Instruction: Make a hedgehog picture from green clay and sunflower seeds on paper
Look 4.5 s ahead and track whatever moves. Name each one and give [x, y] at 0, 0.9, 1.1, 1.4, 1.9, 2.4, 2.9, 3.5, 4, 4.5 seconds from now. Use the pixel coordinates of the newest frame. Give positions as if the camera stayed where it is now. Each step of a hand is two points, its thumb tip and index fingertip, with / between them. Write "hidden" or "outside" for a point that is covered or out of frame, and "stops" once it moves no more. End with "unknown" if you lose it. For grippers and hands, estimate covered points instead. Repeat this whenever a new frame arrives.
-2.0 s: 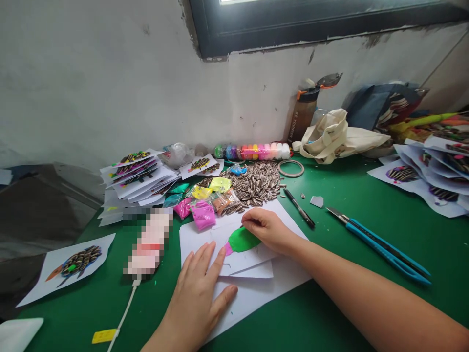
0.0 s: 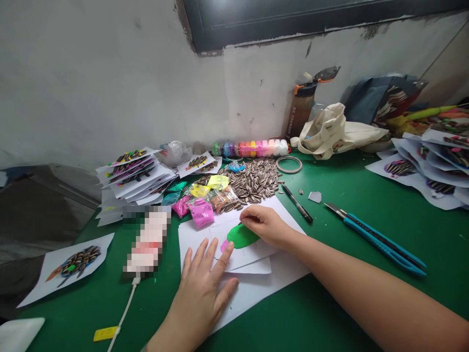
left hand: [229, 276]/[232, 247] [229, 278]/[230, 246] [230, 277]/[229, 245] [229, 278]/[227, 243] [228, 279]/[223, 246] [229, 279]/[223, 247] unknown
right hand: [245, 220]/[241, 225] [245, 220]/[242, 225] [244, 220]/[242, 225] [245, 220]/[242, 225] [229, 245]/[226, 252] [227, 249]/[227, 252] [227, 248]/[226, 251] [228, 243]/[227, 250] [246, 216]/[241, 219] [245, 216]/[240, 219]

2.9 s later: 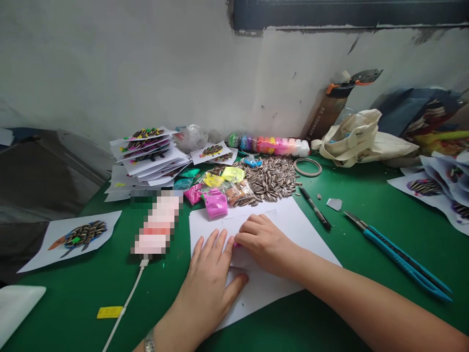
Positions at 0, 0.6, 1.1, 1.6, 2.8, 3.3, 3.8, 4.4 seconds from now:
striped sunflower seed: hidden hidden [256, 212] [255, 214] hidden hidden [243, 222] [246, 215]
right hand: [241, 241]/[239, 245] [243, 236]/[240, 243] [262, 212]/[256, 214] [261, 211]/[256, 214] [240, 229]/[238, 236] [240, 229]/[238, 236] [248, 217]/[244, 223] [252, 212]/[247, 215]

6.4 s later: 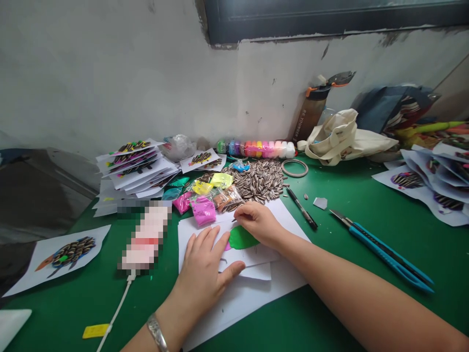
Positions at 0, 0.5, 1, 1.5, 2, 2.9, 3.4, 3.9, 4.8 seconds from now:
left hand: [240, 262]/[229, 234] [240, 259]/[229, 228] [241, 260]/[234, 231] [235, 273]/[233, 248] [237, 280]/[236, 249] [218, 260]/[222, 241] stops
right hand: [239, 217]/[234, 220] [239, 216]/[235, 221] [239, 217]/[234, 221] [239, 217]/[234, 222] [239, 216]/[235, 221] [226, 240]/[223, 247] [225, 247]/[225, 252] stops

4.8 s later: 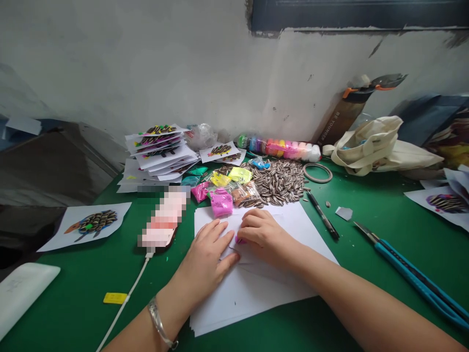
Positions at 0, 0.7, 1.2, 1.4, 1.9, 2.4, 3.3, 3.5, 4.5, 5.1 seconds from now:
striped sunflower seed: hidden hidden hidden hidden hidden hidden hidden hidden [257, 210] [282, 215]
left hand: [234, 253]/[236, 233] [233, 252]/[236, 233] [235, 253]/[236, 234] [234, 253]/[236, 234] [234, 253]/[236, 233] [234, 252]/[236, 233] [234, 252]/[236, 233] [234, 253]/[235, 233] [238, 261]/[243, 239] [224, 244]/[235, 232]
right hand: [240, 237]/[240, 242] [239, 238]/[238, 242] [245, 230]/[242, 239] [241, 237]/[240, 243] [240, 237]/[239, 242] [241, 237]/[239, 242] [242, 237]/[240, 241] [241, 236]/[240, 240] [263, 209]/[256, 212] [290, 214]/[282, 217]

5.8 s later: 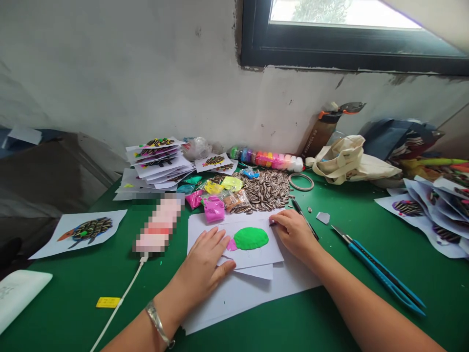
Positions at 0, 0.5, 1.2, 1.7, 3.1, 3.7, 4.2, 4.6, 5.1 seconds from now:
right hand: [280, 224]/[269, 223] [247, 259]/[235, 252] [243, 268]/[233, 252] [243, 269]/[233, 249] [237, 260]/[231, 239] [237, 259]/[229, 241] [236, 260]/[229, 243] [238, 260]/[228, 241] [239, 260]/[228, 246]

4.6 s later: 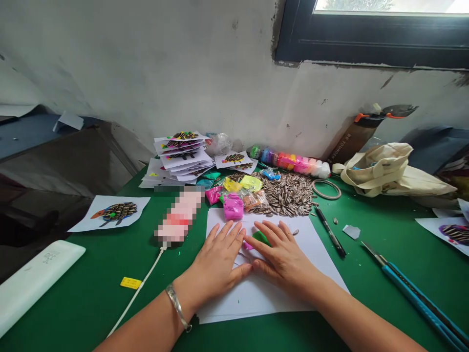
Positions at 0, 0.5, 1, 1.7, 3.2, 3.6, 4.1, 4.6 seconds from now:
right hand: [255, 262]/[245, 240] [255, 261]/[245, 245] [255, 263]/[243, 246] [255, 261]/[248, 243] [265, 256]/[257, 239] [264, 261]/[253, 243] [263, 264]/[252, 247] [262, 266]/[253, 251]

